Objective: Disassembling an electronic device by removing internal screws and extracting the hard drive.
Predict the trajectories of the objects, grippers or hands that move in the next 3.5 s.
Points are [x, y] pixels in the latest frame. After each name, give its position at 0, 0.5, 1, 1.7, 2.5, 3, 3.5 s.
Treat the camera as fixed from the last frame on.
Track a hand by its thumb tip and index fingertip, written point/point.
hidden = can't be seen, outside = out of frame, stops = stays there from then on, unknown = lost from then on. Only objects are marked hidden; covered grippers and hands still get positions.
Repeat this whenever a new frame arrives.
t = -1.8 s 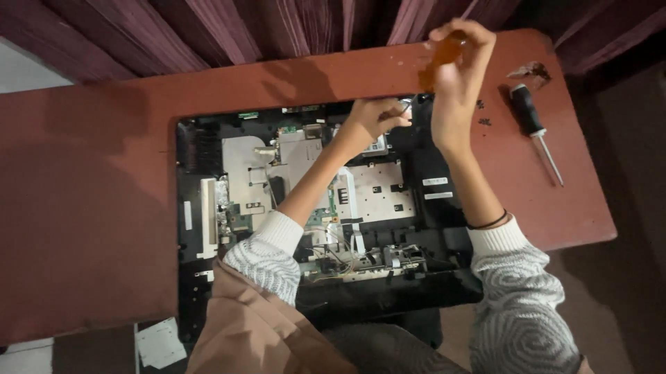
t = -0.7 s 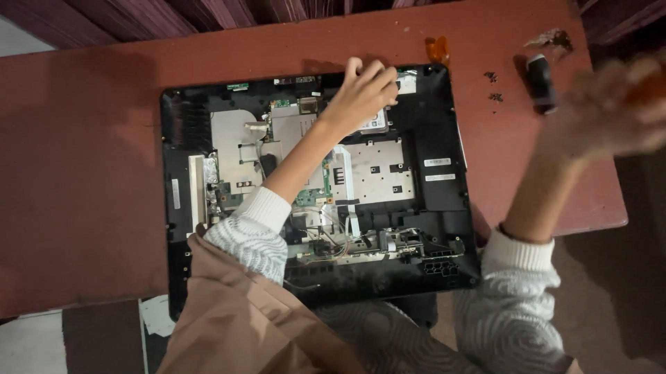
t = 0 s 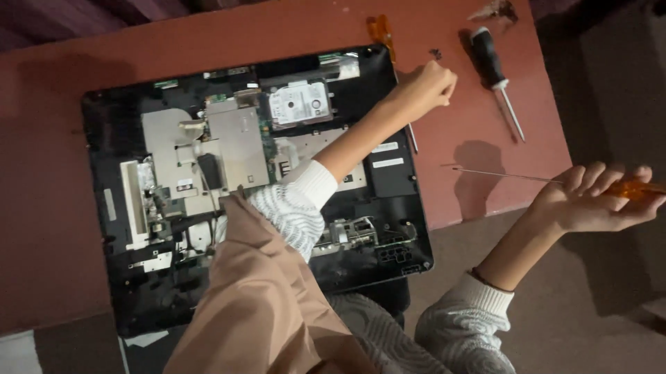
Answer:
long orange-handled screwdriver: [593, 186] [586, 191] [610, 156] [392, 52] [384, 59] [391, 59] [361, 62]
left hand: [444, 99]/[440, 101] [423, 90]/[435, 99] [341, 49]/[345, 52] [307, 70]/[305, 55] stops
right hand: [656, 201]/[631, 179] [655, 208]/[633, 183] [648, 178]/[628, 147] [420, 20]/outside [412, 23]/outside [418, 28]/outside [394, 29]/[381, 4]

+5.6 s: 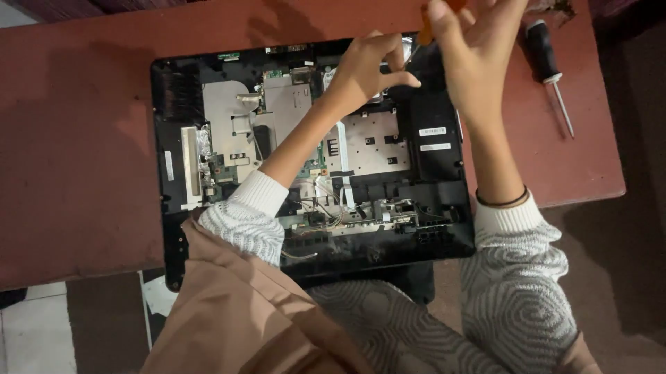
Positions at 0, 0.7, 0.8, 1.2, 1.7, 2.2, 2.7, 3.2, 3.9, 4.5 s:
long orange-handled screwdriver: [432, 29] [438, 22] [434, 23] [456, 24] [651, 55] [596, 142] [574, 146] [572, 146] [567, 145] [516, 150]
left hand: [421, 82]/[398, 67] [406, 91]/[401, 75] [392, 98]/[394, 85] [393, 95]/[390, 90] [401, 88]/[399, 88] [472, 83]/[469, 88] [474, 86]/[479, 81] [475, 82]/[481, 85] [431, 55]/[435, 55] [321, 62]/[318, 38]
right hand: [433, 6]/outside outside outside [499, 4]/outside outside [661, 156]/[656, 131] [640, 161]/[631, 137] [639, 160]/[631, 136] [639, 151]/[625, 134] [564, 141]/[576, 136]

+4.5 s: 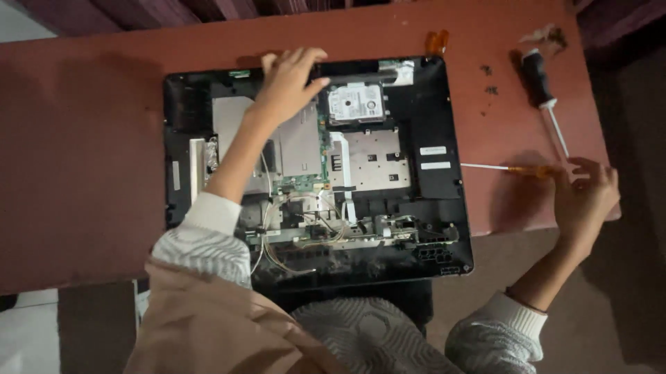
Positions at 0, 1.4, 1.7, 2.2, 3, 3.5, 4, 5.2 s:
long orange-handled screwdriver: [515, 169] [489, 172] stops
right hand: [561, 162]/[572, 158] [386, 100]/[388, 100] [390, 95]/[393, 94] [390, 92]/[391, 91] [393, 93]/[395, 90] [393, 94]/[396, 93] [371, 99]/[388, 94] [380, 92]/[390, 89]

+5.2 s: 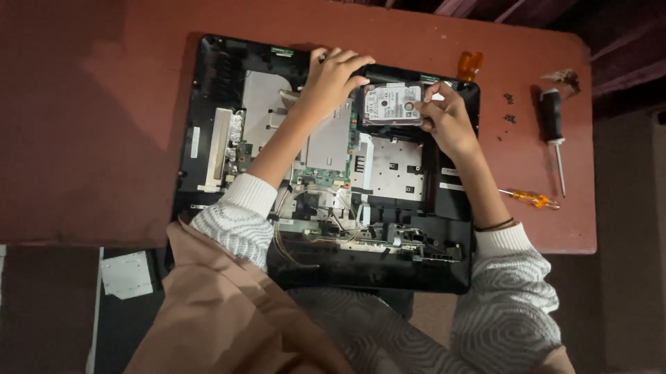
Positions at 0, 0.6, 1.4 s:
silver hard drive with white label: [393, 104] [478, 123] [420, 132]
left hand: [366, 79]/[372, 59] [368, 79]/[372, 61] [402, 126]/[408, 112]
right hand: [417, 103]/[429, 103] [507, 132]/[522, 135] [465, 178]/[482, 166]

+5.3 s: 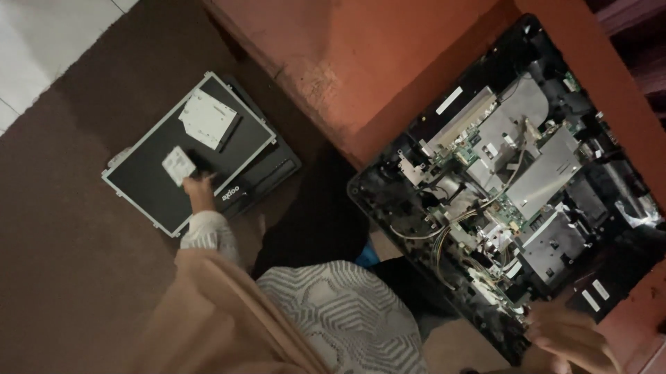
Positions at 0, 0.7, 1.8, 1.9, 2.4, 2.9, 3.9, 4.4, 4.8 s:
long orange-handled screwdriver: [611, 349] [611, 349] [599, 349] outside outside outside outside outside outside
silver hard drive with white label: [179, 165] hidden hidden hidden hidden [357, 169] stops
left hand: [184, 182]/[182, 174] [259, 0]/outside [577, 54]/[592, 48] [550, 61]/[566, 51] [522, 52]/[536, 12] [523, 41]/[535, 6] [495, 44]/[518, 8] [520, 45]/[539, 9] [559, 64]/[595, 37]
right hand: [547, 363]/[537, 336] outside outside outside outside outside outside outside outside

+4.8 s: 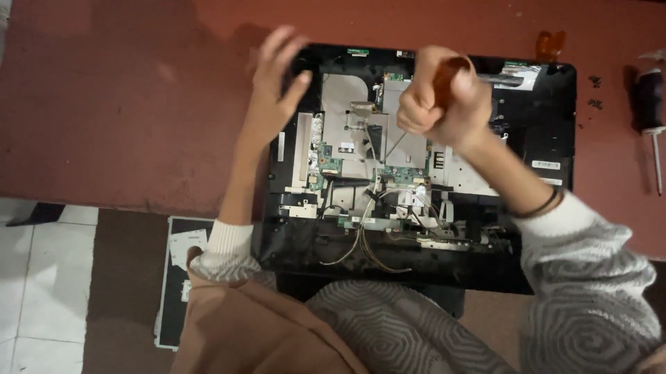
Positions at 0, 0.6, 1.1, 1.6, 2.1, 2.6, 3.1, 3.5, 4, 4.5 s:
long orange-handled screwdriver: [432, 102] [418, 123] [421, 123] [409, 129] [406, 125] [406, 129] [406, 133] [416, 140] stops
left hand: [309, 78]/[309, 48] [403, 148]/[413, 145] [402, 154]/[408, 150] [396, 151]/[401, 148] [396, 150]/[395, 146] [402, 152]/[393, 151] [390, 153]/[393, 151] [402, 158]/[411, 152] [401, 159]/[410, 158] [357, 136]/[375, 129]
right hand: [464, 85]/[436, 109] [427, 112]/[432, 95] [422, 144]/[467, 106] [411, 136]/[448, 110] [413, 107]/[435, 103] [414, 120]/[417, 106] [462, 115]/[415, 138] [446, 129]/[438, 139] [449, 158]/[403, 126] [445, 141]/[434, 147]

